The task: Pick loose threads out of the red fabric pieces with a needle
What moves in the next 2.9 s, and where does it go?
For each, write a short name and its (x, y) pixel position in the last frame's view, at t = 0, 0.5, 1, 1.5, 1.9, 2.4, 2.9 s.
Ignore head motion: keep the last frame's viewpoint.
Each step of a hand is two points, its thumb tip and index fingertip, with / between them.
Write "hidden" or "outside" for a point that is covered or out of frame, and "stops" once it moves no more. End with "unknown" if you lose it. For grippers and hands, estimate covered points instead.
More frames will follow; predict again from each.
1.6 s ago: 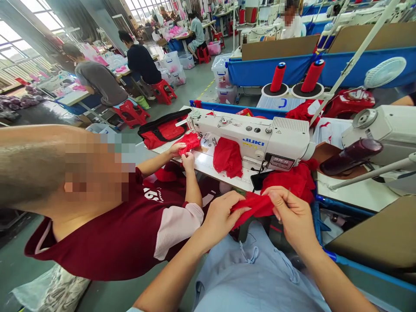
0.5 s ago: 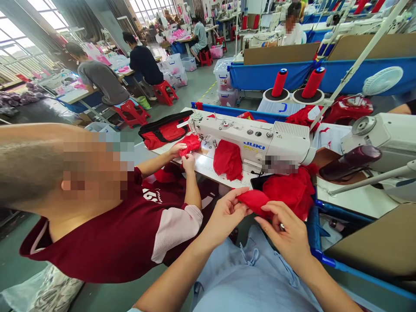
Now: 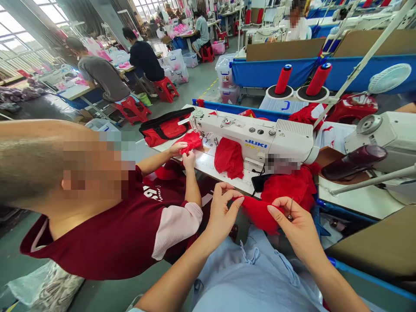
red fabric piece: (260, 213) (259, 223) (260, 230) (270, 214) (290, 216) (291, 210) (306, 224)
metal needle: hidden hidden (298, 196) (313, 201) hidden hidden hidden
left hand: (242, 197)/(243, 198) (259, 203)/(257, 210) (262, 212)/(265, 213) (267, 210)/(266, 208) (288, 214)/(294, 218) (303, 214)/(301, 222) (318, 217)/(313, 230)
right hand: (268, 206)/(272, 210) (259, 215)/(264, 210) (277, 194)/(277, 194) (289, 199)/(287, 205) (312, 204)/(303, 204) (312, 215)/(306, 210) (324, 219)/(313, 218)

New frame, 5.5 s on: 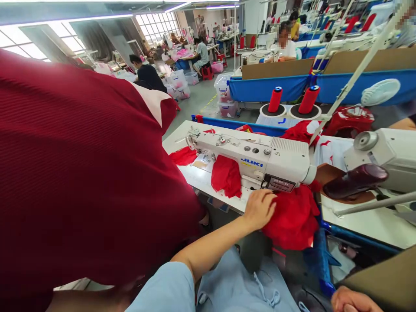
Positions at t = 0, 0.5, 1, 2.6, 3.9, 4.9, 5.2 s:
red fabric piece: hidden (224, 175) (214, 190) (250, 260) (229, 237) (247, 242) (240, 254)
metal needle: hidden hidden hidden (281, 226) hidden (275, 239) hidden
left hand: (273, 204)/(274, 195) (211, 169)/(210, 167) (205, 194)/(209, 187) (225, 261)/(236, 255) (225, 234)/(229, 222) (237, 231)/(238, 236) (247, 236)/(243, 236)

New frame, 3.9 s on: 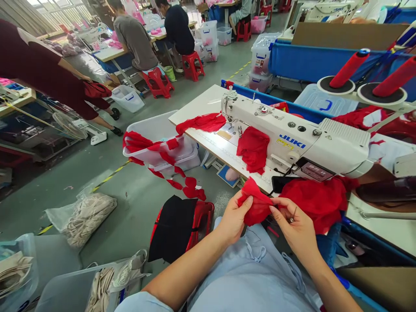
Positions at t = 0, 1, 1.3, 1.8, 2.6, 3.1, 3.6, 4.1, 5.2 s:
red fabric piece: (256, 202) (282, 208) (271, 217) (266, 227) (266, 226) stops
left hand: (258, 197)/(259, 189) (273, 196)/(270, 202) (285, 203)/(277, 203) (283, 202)/(278, 205) (284, 200)/(274, 207) (286, 198)/(275, 206) (286, 198)/(270, 206) (291, 199)/(275, 205) (288, 201)/(279, 207)
right hand: (270, 208)/(269, 202) (287, 205)/(283, 200) (293, 205)/(292, 202) (298, 221)/(282, 200) (295, 219)/(278, 197) (294, 217)/(278, 197) (288, 213)/(273, 193) (288, 212)/(277, 197) (296, 219)/(279, 199)

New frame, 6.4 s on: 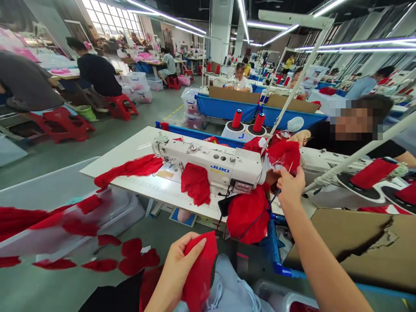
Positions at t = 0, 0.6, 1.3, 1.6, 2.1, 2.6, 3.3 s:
red fabric piece: (201, 269) (201, 267) (208, 265) (218, 261) (220, 263) (220, 263) (218, 273)
red fabric piece: (285, 156) (284, 185) (250, 211) hidden hidden hidden hidden
left hand: (210, 238)/(204, 248) (208, 238)/(201, 250) (217, 234)/(212, 244) (226, 232)/(222, 239) (231, 234)/(228, 240) (230, 238)/(228, 245) (229, 238)/(225, 249)
right hand: (282, 162)/(288, 162) (290, 181)/(289, 182) (255, 208)/(257, 199) (251, 231)/(243, 224) (248, 250)/(228, 233) (245, 251)/(228, 235) (241, 255)/(225, 238)

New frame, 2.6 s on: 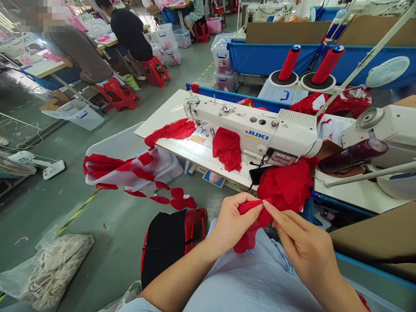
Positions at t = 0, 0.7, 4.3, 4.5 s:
red fabric piece: (252, 224) (250, 233) hidden hidden
red fabric piece: hidden hidden (207, 190) (205, 181)
left hand: (265, 206)/(261, 211) (265, 206)/(258, 214) (200, 183)/(196, 189) (211, 188)/(212, 189)

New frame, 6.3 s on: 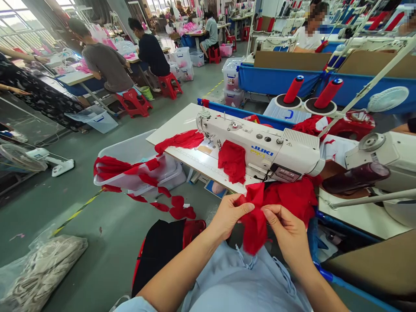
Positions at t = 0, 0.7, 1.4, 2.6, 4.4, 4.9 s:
red fabric piece: (254, 218) (267, 220) (256, 207) (254, 213) hidden hidden
left hand: (257, 202)/(245, 209) (247, 202)/(244, 204) (266, 212)/(262, 209) (265, 210)/(267, 209) (236, 162)/(235, 160) unknown
right hand: (266, 208)/(263, 215) (293, 198)/(292, 208) (267, 213)/(266, 208) (267, 212)/(266, 209) unknown

